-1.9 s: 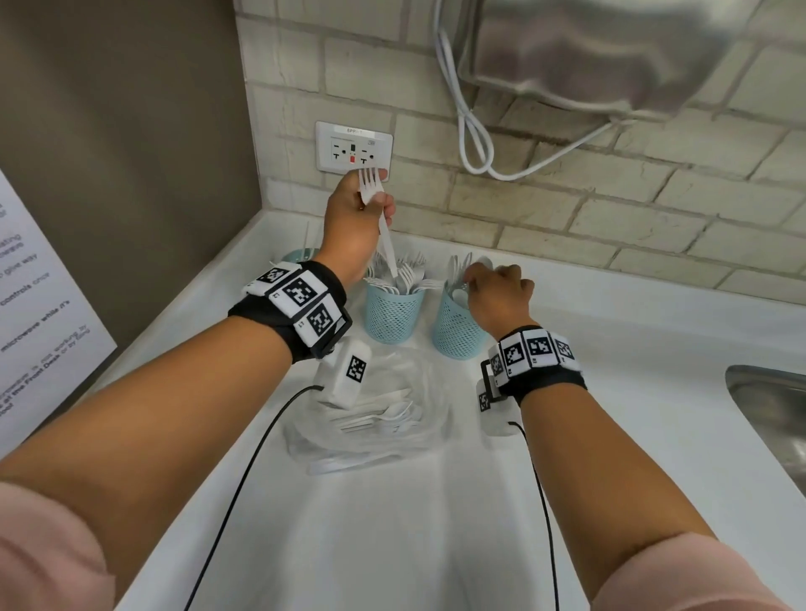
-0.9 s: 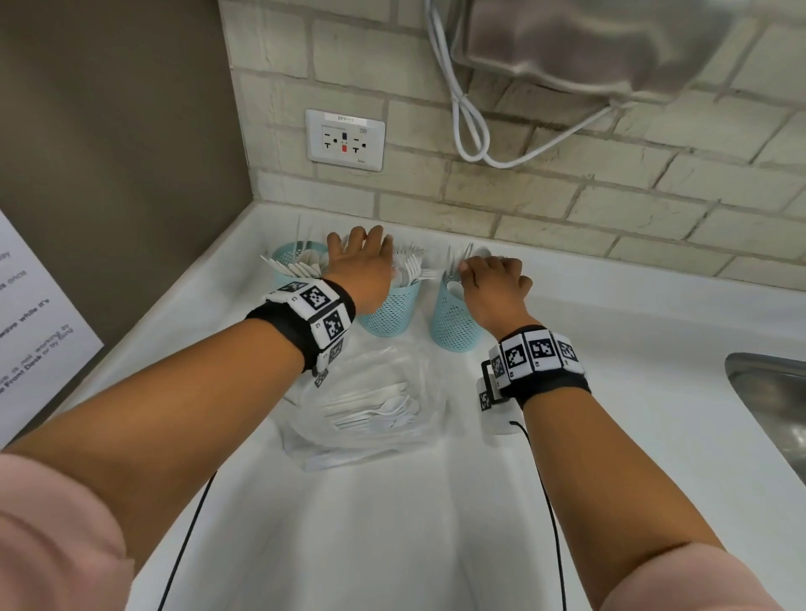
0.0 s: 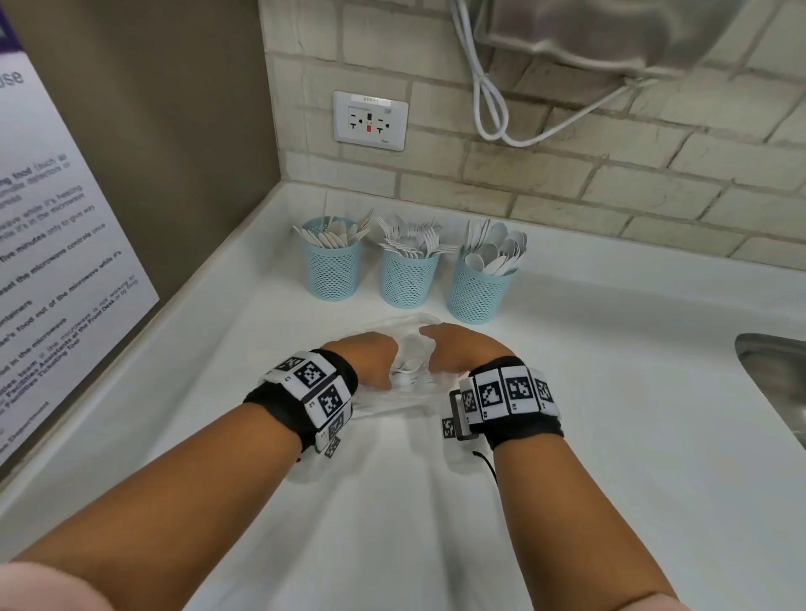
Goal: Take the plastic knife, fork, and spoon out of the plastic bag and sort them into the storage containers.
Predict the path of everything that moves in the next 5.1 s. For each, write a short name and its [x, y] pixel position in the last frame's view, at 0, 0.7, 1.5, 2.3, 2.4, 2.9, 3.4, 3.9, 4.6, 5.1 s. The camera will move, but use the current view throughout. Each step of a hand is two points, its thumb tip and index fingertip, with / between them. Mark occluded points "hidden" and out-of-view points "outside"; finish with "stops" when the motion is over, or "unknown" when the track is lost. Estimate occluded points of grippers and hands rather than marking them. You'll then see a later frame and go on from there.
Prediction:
clear plastic bag: [403, 372] [398, 386] [395, 390] [379, 383] [381, 381] [369, 375] stops
bunch of white plastic forks: [403, 372] [400, 363] [396, 365] [389, 354] [390, 355] [386, 329] [382, 317] [374, 314] [321, 291] [328, 292]
white plastic knife: hidden hidden hidden hidden hidden hidden [420, 281] [412, 282] [357, 207] [358, 223]
left hand: [388, 383]/[376, 371] [394, 381]/[377, 369] [384, 381]/[373, 370] [399, 373]/[375, 363] [398, 371]/[371, 359] [398, 346]/[398, 334] [403, 312]/[410, 301] [396, 303]/[399, 305] [336, 271]/[332, 269] [338, 272]/[355, 273]
right hand: [438, 367]/[419, 329] [439, 373]/[424, 336] [431, 367]/[423, 338] [441, 364]/[428, 334] [440, 363]/[427, 334] [415, 320]/[425, 302] [435, 269]/[428, 275] [435, 259]/[434, 260] [367, 162]/[359, 169] [373, 212]/[367, 215]

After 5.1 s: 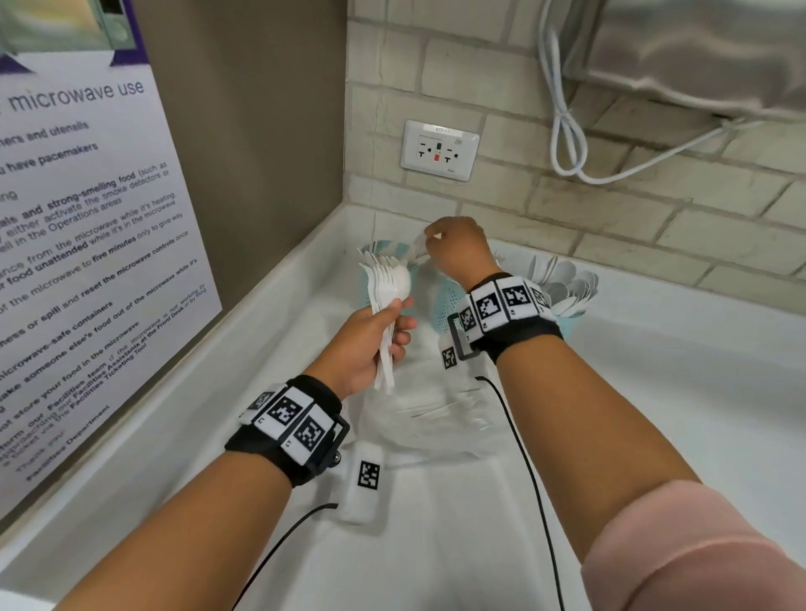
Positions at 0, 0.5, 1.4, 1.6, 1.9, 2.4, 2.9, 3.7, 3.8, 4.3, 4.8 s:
clear plastic bag: [431, 416] [431, 416] [431, 416] [431, 416] [431, 416] [431, 416] [431, 416] [431, 416] [431, 416] [431, 416] [459, 408]
bunch of white plastic forks: [384, 317] [407, 334] [439, 339] [439, 339] [437, 343] [440, 346] [439, 341] [466, 323] [467, 318] [507, 274] [481, 264]
white plastic spoon: [394, 300] [432, 322] [604, 241] [585, 267] [543, 291] hidden hidden hidden hidden hidden hidden
left hand: [398, 298]/[413, 300] [425, 311]/[445, 316] [461, 321]/[477, 326] [461, 329]/[465, 328] [451, 328]/[464, 327] [459, 328]/[472, 333] [449, 318]/[464, 330] [467, 325]/[466, 342] [468, 333]/[468, 344] [453, 325]/[459, 343] [440, 427]/[435, 394]
right hand: [437, 240]/[428, 242] [440, 298]/[442, 296] [643, 211]/[647, 201] [621, 240]/[622, 224] [569, 281]/[551, 282] [453, 301]/[460, 291] [458, 305]/[454, 287] [475, 301]/[474, 287] [478, 296]/[478, 283] [551, 248]/[542, 231] [510, 239]/[488, 228]

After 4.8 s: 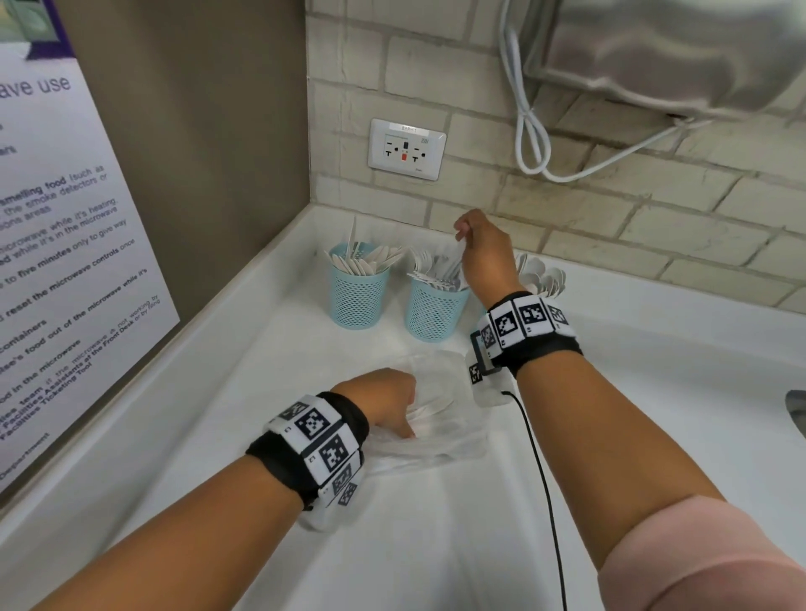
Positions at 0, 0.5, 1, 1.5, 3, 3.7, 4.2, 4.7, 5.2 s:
few white plastic knives: [428, 411] [422, 414] [427, 414] [429, 411] [424, 386] [423, 375] [406, 349] [423, 348] [419, 353]
left hand: [416, 431]/[410, 397] [407, 426]/[396, 408] [433, 439]/[415, 400] [421, 428]/[411, 401] [414, 402]/[405, 402] [420, 389]/[401, 398] [409, 347]/[414, 363] [434, 323]/[455, 333] [428, 331]/[447, 335]
right hand: [480, 239]/[458, 228] [418, 259]/[428, 231] [438, 354]/[444, 351] [472, 395]/[446, 361] [491, 405]/[465, 373] [452, 381]/[481, 397] [477, 395]/[490, 413] [450, 293]/[444, 302] [451, 299]/[456, 298]

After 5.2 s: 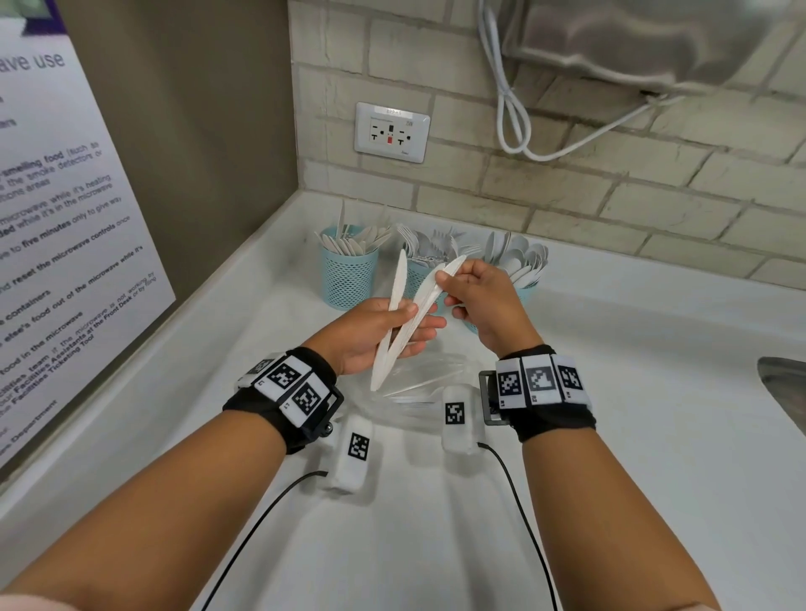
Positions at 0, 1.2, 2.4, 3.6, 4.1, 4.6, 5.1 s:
clear plastic bag: [413, 391] [413, 391] [425, 397] [423, 381] [419, 365] [425, 368] [413, 383]
few white plastic knives: [408, 321] [409, 262] hidden hidden hidden hidden hidden
bunch of white plastic forks: [429, 391] [429, 391] [429, 391] [429, 391] [425, 372] [427, 362] [416, 333]
left hand: [416, 304]/[435, 308] [369, 266]/[394, 306] [423, 378]/[425, 384] [412, 370]/[401, 363] [401, 384]/[395, 369] [410, 371]/[396, 371] [405, 351]/[400, 355]
right hand: [438, 273]/[443, 273] [424, 223]/[430, 214] [425, 266]/[419, 275] [461, 376]/[437, 351] [464, 374]/[437, 325] [458, 379]/[444, 337] [438, 359]/[433, 345]

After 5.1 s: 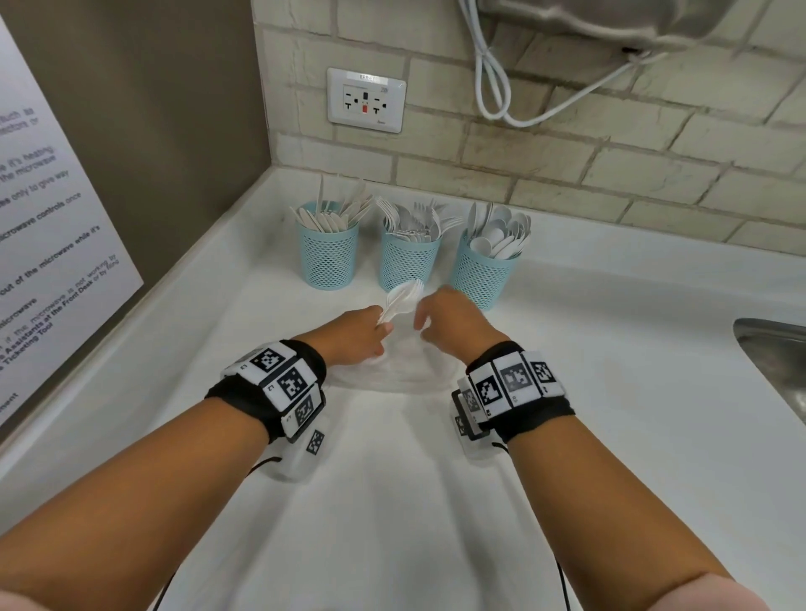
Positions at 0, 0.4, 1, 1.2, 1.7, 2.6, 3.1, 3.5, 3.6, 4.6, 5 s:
bunch of white plastic forks: [395, 305] [379, 284] [386, 273] [386, 276] [385, 282] [388, 287] [396, 284] [425, 227] [445, 183] hidden hidden
white plastic knife: hidden hidden [376, 283] [370, 296] [358, 308] [367, 304] [363, 341] [356, 331] [354, 321] [367, 272] [373, 235]
left hand: [389, 328]/[384, 332] [381, 301]/[383, 303] [398, 272]/[413, 277] [400, 280]/[409, 283] [390, 279]/[403, 284] [397, 278]/[410, 288] [399, 275]/[414, 288] [385, 247]/[405, 267] [373, 228]/[397, 249] [372, 226]/[388, 232] [368, 239]/[383, 240]
right hand: [423, 334]/[418, 320] [417, 390]/[402, 337] [413, 228]/[427, 222] [406, 254]/[419, 232] [406, 264]/[421, 245] [405, 264]/[420, 257] [402, 256]/[408, 268] [447, 196]/[445, 191] [480, 153]/[476, 157] [389, 173]/[386, 182] [388, 179]/[391, 189]

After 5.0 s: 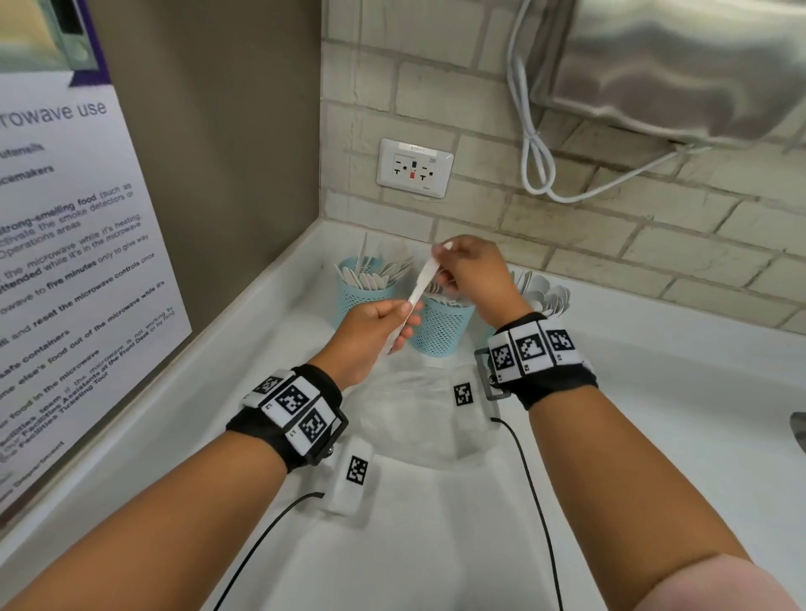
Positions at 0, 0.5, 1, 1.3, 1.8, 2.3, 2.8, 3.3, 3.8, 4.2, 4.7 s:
white plastic knife: [413, 300] [404, 230] [373, 262] hidden hidden hidden hidden hidden hidden hidden hidden
light blue mesh cup of knives: [363, 291] [363, 291] [366, 302] [360, 308] [359, 311] [353, 306] [349, 307] [352, 306] stops
left hand: [408, 303]/[422, 305] [371, 310]/[332, 296] [392, 313]/[345, 266] [387, 311]/[359, 286] [385, 333]/[366, 290] [386, 321]/[359, 283] [375, 314]/[350, 279] [387, 315]/[354, 277] [381, 317]/[348, 275] [377, 325]/[357, 317] [461, 341]/[411, 291]
right hand: [433, 248]/[435, 259] [439, 184]/[426, 189] [369, 247]/[367, 255] [372, 279]/[401, 256] [320, 278]/[396, 213] [346, 246]/[373, 223] [328, 259]/[394, 223] [338, 237]/[400, 218] [341, 244]/[360, 225] [427, 211]/[458, 195] [407, 279]/[444, 241]

